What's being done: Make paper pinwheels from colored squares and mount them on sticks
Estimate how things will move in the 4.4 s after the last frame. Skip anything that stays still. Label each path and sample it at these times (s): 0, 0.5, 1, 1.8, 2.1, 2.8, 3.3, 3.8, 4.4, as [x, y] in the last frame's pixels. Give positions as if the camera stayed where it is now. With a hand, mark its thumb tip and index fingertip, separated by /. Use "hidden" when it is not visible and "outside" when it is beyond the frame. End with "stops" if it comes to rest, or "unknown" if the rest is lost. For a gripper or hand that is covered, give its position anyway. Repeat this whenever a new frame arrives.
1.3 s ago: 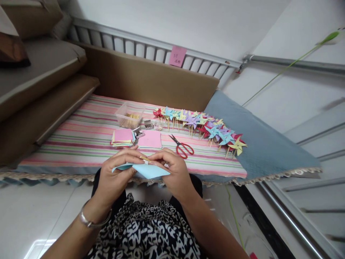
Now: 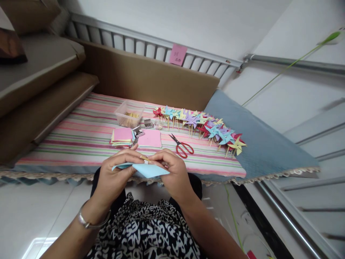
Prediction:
light blue paper pinwheel on a stick: [144, 170] [144, 170] [144, 170] [144, 169] [143, 168] [145, 167] [136, 147] [140, 147] [147, 143]
left hand: [141, 165]/[143, 165] [141, 165]/[143, 165] [142, 163]/[144, 164] [141, 163]/[142, 166] [141, 163]/[142, 164] [143, 162]/[143, 164] [138, 147]/[133, 140] [143, 147]/[137, 139] [150, 141]/[145, 134]
right hand: [149, 160]/[147, 161] [149, 160]/[147, 161] [150, 161]/[147, 161] [150, 163]/[146, 162] [151, 163]/[147, 162] [153, 162]/[147, 162] [156, 170]/[154, 168] [157, 172]/[155, 171] [159, 166]/[157, 166]

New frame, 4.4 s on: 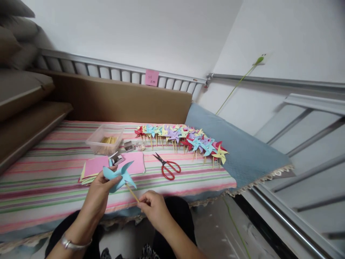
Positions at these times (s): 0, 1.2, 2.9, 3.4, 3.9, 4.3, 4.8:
light blue paper pinwheel on a stick: [121, 176] [157, 133] [140, 135] [141, 133] [144, 128] [137, 143] [127, 142]
right hand: [139, 203]/[137, 204] [159, 146]/[159, 146] [144, 142]/[145, 143] [145, 143]/[146, 144] [146, 148]/[147, 148] [148, 167]/[148, 167] [169, 167]/[168, 163]

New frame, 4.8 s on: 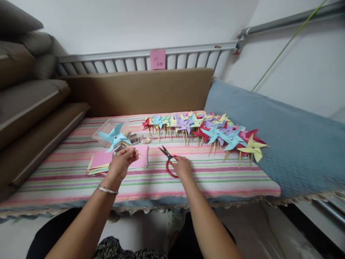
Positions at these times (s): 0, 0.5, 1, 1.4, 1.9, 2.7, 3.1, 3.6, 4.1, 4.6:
light blue paper pinwheel on a stick: [114, 137] [97, 146] [107, 148] [119, 151] [125, 153] [139, 146] [142, 146] [142, 145] [129, 152] [71, 185]
red-handled scissors: [171, 160] [168, 161] [154, 173] [154, 173] [157, 172] [159, 172] [159, 172] [158, 173] [179, 167] [194, 170]
left hand: [135, 148]/[135, 150] [127, 149]/[127, 151] [136, 146]/[134, 148] [145, 149]/[144, 151] [150, 152]/[149, 154] [157, 152]/[157, 153] [158, 153]/[158, 155] [156, 153]/[156, 154] [146, 160]/[145, 162] [100, 188]/[102, 187]
right hand: [175, 163]/[174, 158] [168, 165]/[172, 156] [146, 178]/[148, 165] [149, 166]/[148, 170] [152, 164]/[150, 169] [159, 159]/[154, 169] [160, 159]/[153, 168] [160, 159]/[154, 169] [177, 167]/[178, 163] [169, 158]/[170, 156]

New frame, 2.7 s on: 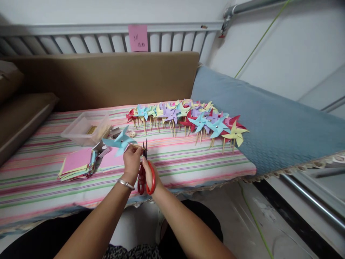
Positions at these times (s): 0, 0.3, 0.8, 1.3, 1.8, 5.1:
light blue paper pinwheel on a stick: [120, 142] [124, 142] [125, 141] [106, 152] [17, 207] outside
red-handled scissors: [146, 168] [146, 167] [145, 168] [167, 159] [176, 160] [176, 160]
left hand: [142, 147]/[142, 149] [143, 148]/[143, 150] [141, 148]/[142, 149] [130, 157]/[129, 159] [73, 197]/[78, 195] [63, 206]/[72, 205]
right hand: [144, 155]/[139, 166] [145, 155]/[139, 165] [145, 155]/[139, 165] [165, 160]/[165, 156] [156, 151]/[157, 149] [149, 147]/[152, 143]

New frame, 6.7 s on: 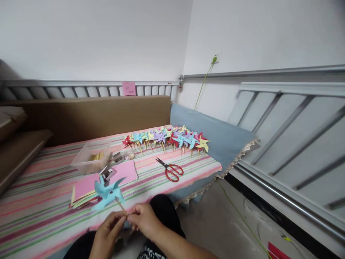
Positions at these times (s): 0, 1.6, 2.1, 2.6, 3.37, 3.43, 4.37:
light blue paper pinwheel on a stick: [109, 193] hidden [146, 138] stops

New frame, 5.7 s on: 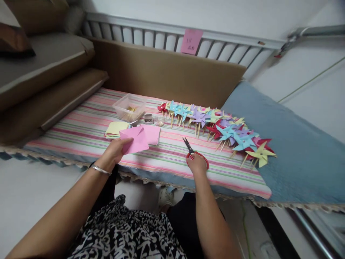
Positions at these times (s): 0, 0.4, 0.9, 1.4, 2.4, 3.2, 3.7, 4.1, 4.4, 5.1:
red-handled scissors: [193, 155] [190, 155] [192, 150] [168, 159] [161, 163] [152, 170] [152, 168] [152, 169] [152, 169] [162, 159]
pink paper square: [135, 140] [133, 141] [130, 140] [144, 148] [137, 140] [135, 139] [137, 139] [136, 139] [136, 139] [129, 146]
left hand: [134, 140]/[134, 135] [130, 140]/[132, 136] [128, 139]/[130, 136] [143, 148]/[143, 148] [136, 143]/[136, 141] [134, 142]/[134, 139] [137, 142]/[136, 138] [137, 142]/[136, 139] [137, 142]/[136, 139] [128, 149]/[129, 145]
right hand: [188, 158]/[190, 155] [190, 158]/[194, 154] [189, 152]/[193, 148] [160, 159]/[163, 150] [153, 164]/[153, 154] [144, 171]/[144, 170] [144, 169]/[144, 168] [145, 170]/[144, 169] [145, 170]/[145, 170] [152, 164]/[154, 154]

